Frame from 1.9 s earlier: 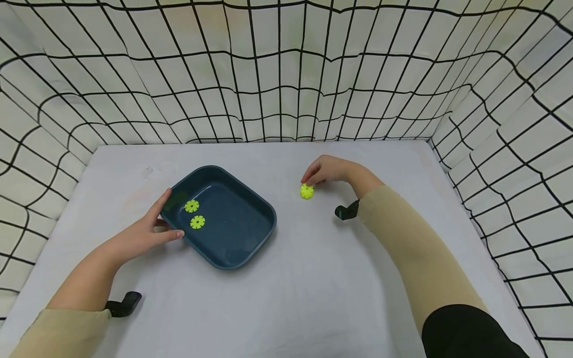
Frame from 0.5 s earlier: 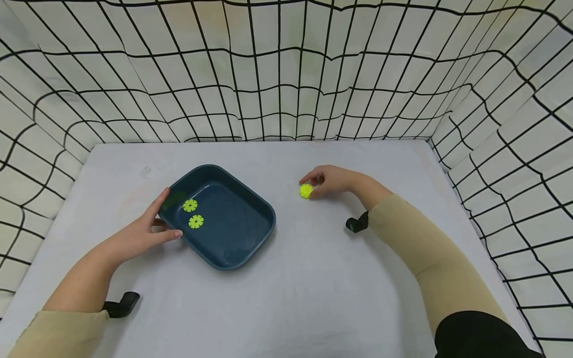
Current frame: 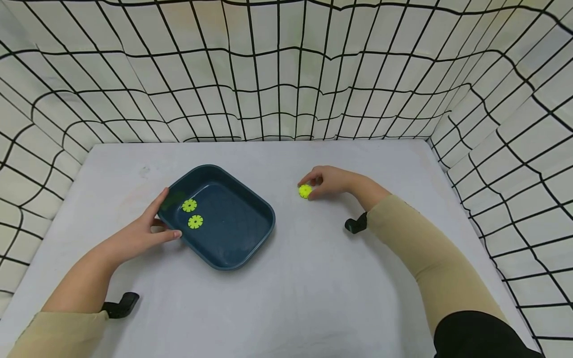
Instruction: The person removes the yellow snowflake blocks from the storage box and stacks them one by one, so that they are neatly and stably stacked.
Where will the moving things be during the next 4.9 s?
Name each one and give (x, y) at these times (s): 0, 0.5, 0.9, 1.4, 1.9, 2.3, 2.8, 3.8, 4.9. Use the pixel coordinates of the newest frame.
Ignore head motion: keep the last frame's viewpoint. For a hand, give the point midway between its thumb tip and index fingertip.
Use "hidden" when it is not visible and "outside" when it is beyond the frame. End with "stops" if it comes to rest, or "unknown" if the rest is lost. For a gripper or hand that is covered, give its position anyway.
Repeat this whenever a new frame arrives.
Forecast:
right hand: (293, 192) (294, 191) (294, 191) (293, 186) (284, 177) (263, 175) (215, 179) (185, 214) (194, 225)

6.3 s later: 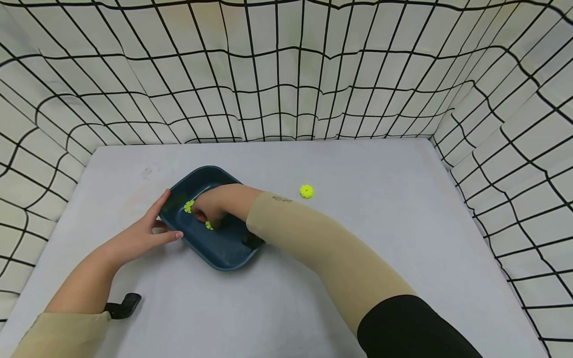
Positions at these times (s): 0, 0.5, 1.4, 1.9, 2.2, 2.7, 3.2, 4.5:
yellow snowflake block: (209, 225) (213, 225) (221, 214) (235, 192) (255, 183) (304, 186) (308, 189) (306, 190)
right hand: (201, 224) (201, 223) (205, 210) (220, 187) (241, 176) (290, 180) (297, 180) (294, 185)

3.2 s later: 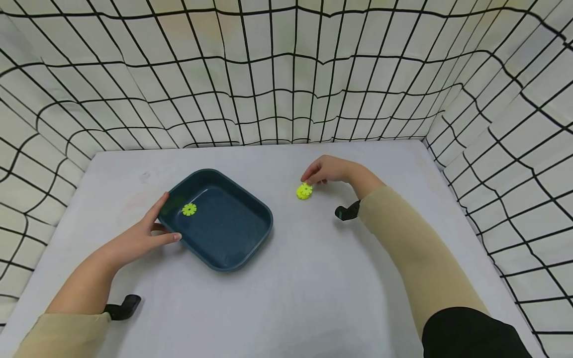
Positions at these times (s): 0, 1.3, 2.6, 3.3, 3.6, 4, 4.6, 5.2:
right hand: (293, 182) (291, 187) (290, 194) (288, 184) (280, 180) (251, 178) (198, 190) (180, 207)

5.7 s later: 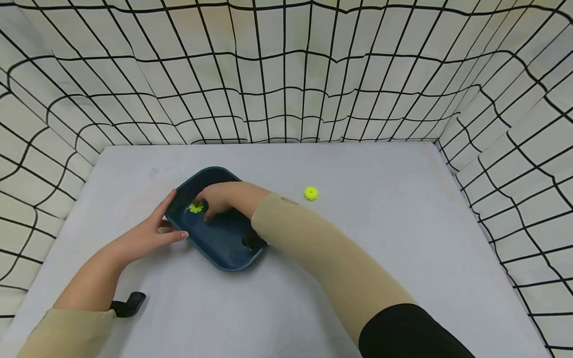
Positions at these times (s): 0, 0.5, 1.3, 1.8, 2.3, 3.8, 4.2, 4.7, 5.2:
yellow snowflake block: (196, 207) (203, 215) (210, 219) (212, 220) (211, 218) (227, 182) (250, 171) (288, 174) (310, 186)
right hand: (189, 212) (192, 217) (202, 220) (204, 219) (200, 220) (215, 180) (237, 170) (275, 173) (298, 183)

